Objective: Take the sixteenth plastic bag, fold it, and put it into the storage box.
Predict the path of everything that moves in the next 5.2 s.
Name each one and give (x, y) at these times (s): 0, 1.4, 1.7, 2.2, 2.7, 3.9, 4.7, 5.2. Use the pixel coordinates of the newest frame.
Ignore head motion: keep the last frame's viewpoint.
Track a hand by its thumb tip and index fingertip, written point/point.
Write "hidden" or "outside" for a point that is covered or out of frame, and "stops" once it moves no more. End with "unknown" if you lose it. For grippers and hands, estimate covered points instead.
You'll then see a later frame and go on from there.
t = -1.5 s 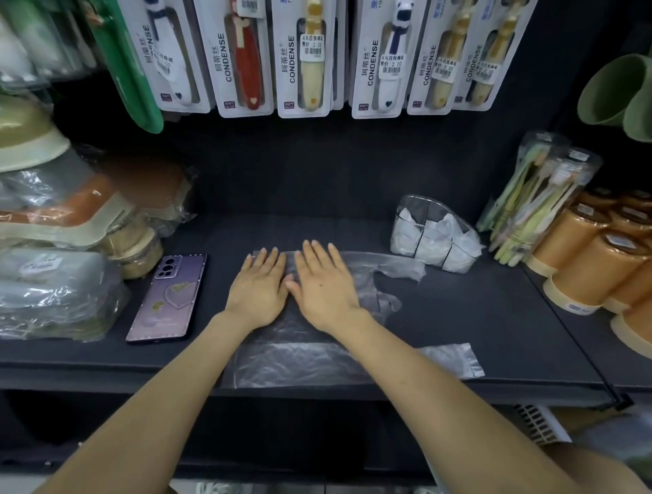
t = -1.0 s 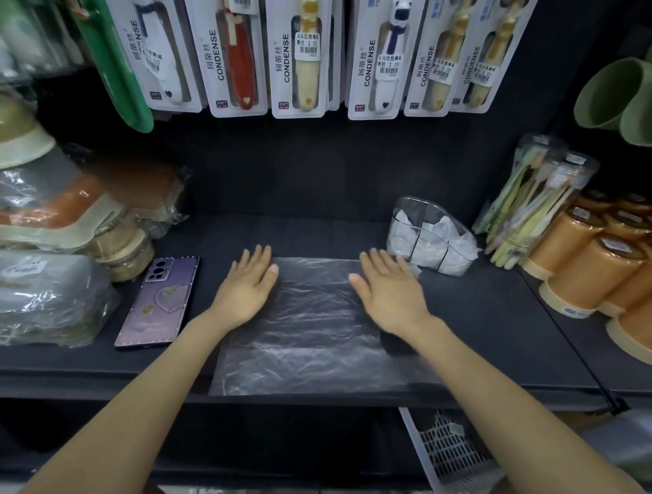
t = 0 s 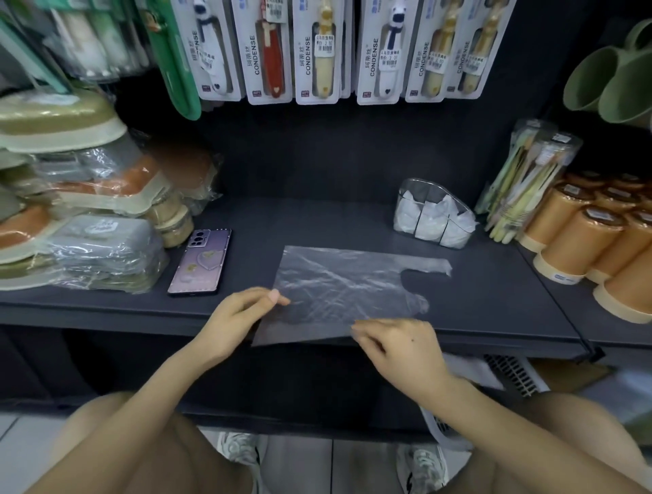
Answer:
translucent plastic bag: (341, 295) (352, 281) (353, 280) (340, 274) (346, 277) (353, 288) (363, 287) (366, 285)
left hand: (282, 291)/(295, 305) (310, 264)/(308, 259) (325, 274)/(317, 247) (321, 279)/(308, 247) (323, 277)/(308, 249) (301, 280)/(301, 289) (334, 281)/(330, 262) (336, 283)/(332, 256)
right hand: (356, 327)/(355, 342) (354, 268)/(365, 269) (351, 270)/(361, 269) (339, 275)/(345, 255) (350, 310)/(353, 297) (373, 278)/(379, 284) (374, 280)/(385, 291) (387, 259)/(387, 257)

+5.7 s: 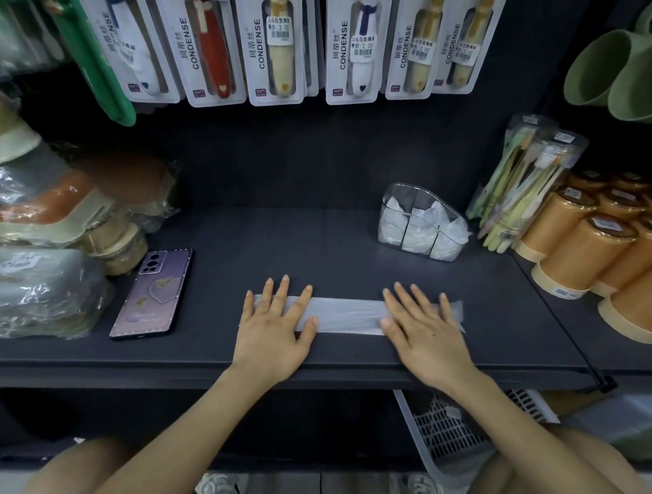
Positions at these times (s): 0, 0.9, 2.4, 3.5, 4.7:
translucent plastic bag: (351, 316) (352, 315) (331, 291) (352, 317) (345, 302)
left hand: (313, 318)/(309, 276) (316, 306)/(308, 267) (327, 260)/(329, 267) (337, 295)/(343, 271) (316, 293)/(310, 264)
right hand: (386, 317)/(383, 283) (403, 316)/(408, 318) (346, 295)/(348, 299) (363, 313)/(366, 314) (374, 300)/(385, 314)

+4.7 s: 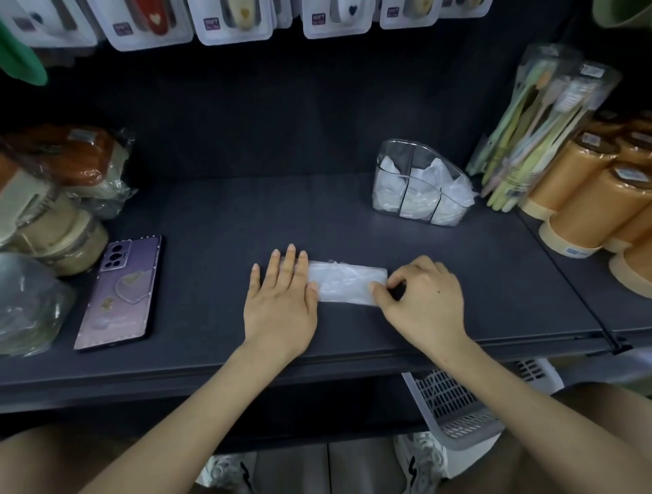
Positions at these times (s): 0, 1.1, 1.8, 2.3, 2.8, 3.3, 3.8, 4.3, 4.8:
translucent plastic bag: (342, 283) (346, 249) (347, 260) (347, 272) (389, 232) (396, 163) (388, 187) (382, 206) (378, 216)
left hand: (309, 275)/(299, 242) (341, 247)/(344, 244) (337, 246)/(345, 240) (346, 263)/(345, 227) (384, 247)/(377, 239) (398, 199)/(370, 127) (401, 218)/(375, 125) (403, 243)/(377, 141) (395, 251)/(371, 152)
right hand: (375, 278)/(387, 291) (363, 236)/(357, 233) (361, 244)/(355, 232) (374, 249)/(361, 229) (406, 227)/(407, 225) (408, 154)/(416, 152) (407, 159)/(408, 165) (389, 192)/(394, 197) (371, 228)/(384, 204)

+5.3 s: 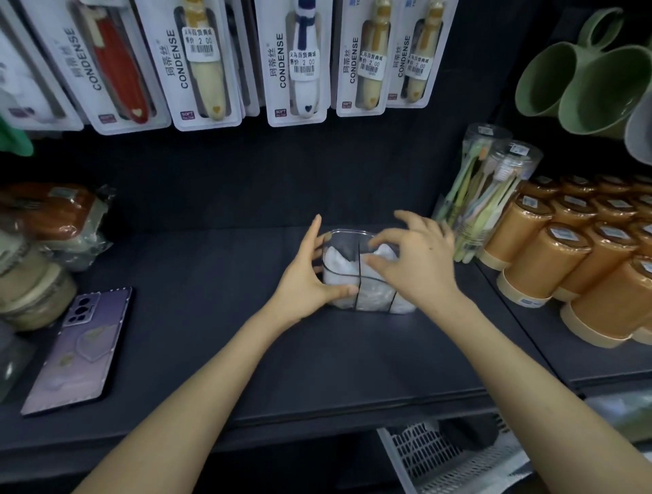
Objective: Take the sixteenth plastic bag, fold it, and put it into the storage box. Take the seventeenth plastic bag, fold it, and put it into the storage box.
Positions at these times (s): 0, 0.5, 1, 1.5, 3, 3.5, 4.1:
left hand: (355, 291)/(320, 216) (248, 401)/(238, 376) (201, 472)/(194, 415) (207, 463)/(193, 411) outside/(325, 412) (351, 351)/(355, 343) (280, 330)/(282, 305)
right hand: (362, 252)/(368, 243) (333, 468)/(336, 453) outside outside (393, 374)/(407, 397) (385, 285)/(393, 266) (322, 320)/(320, 318)

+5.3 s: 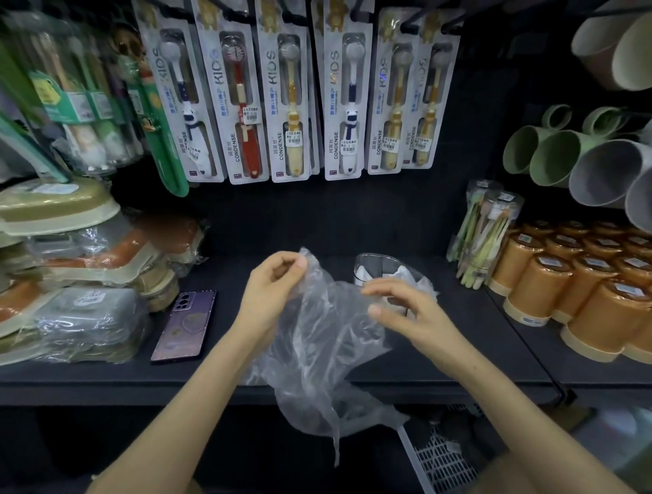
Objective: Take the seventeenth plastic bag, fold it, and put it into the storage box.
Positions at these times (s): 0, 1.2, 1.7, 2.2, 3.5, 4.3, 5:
translucent plastic bag: (318, 351) (281, 328) (290, 337) (316, 315) (328, 322) (341, 323) (327, 326)
left hand: (305, 260)/(312, 265) (245, 268)/(246, 267) (230, 267)/(233, 273) (265, 262)/(265, 289) (259, 344)/(256, 337) (266, 343)/(258, 333) (305, 359)/(290, 328)
right hand: (363, 308)/(355, 296) (299, 316)/(300, 317) (377, 307)/(373, 294) (397, 292)/(418, 278) (391, 337)/(403, 347) (437, 356)/(422, 333) (379, 369)/(367, 330)

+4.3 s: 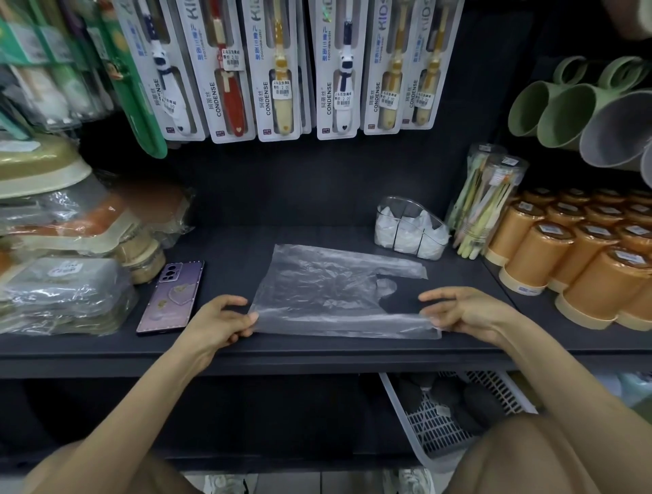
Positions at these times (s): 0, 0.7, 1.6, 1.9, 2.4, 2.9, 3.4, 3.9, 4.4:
translucent plastic bag: (334, 293) (320, 296) (306, 308) (305, 299) (316, 310) (316, 313) (311, 303) (321, 304) (322, 305)
left hand: (257, 314)/(249, 304) (297, 329)/(282, 299) (272, 258)/(263, 243) (283, 313)/(278, 281) (276, 311)/(279, 302) (252, 302)/(258, 320) (242, 296)/(235, 282) (277, 301)/(270, 271) (281, 304)/(270, 274)
right hand: (432, 325)/(417, 302) (373, 338)/(361, 300) (332, 250)/(346, 240) (310, 309)/(318, 289) (324, 373)/(326, 351) (319, 298)/(346, 307) (306, 284)/(310, 288) (306, 276)/(308, 279) (347, 300)/(360, 274)

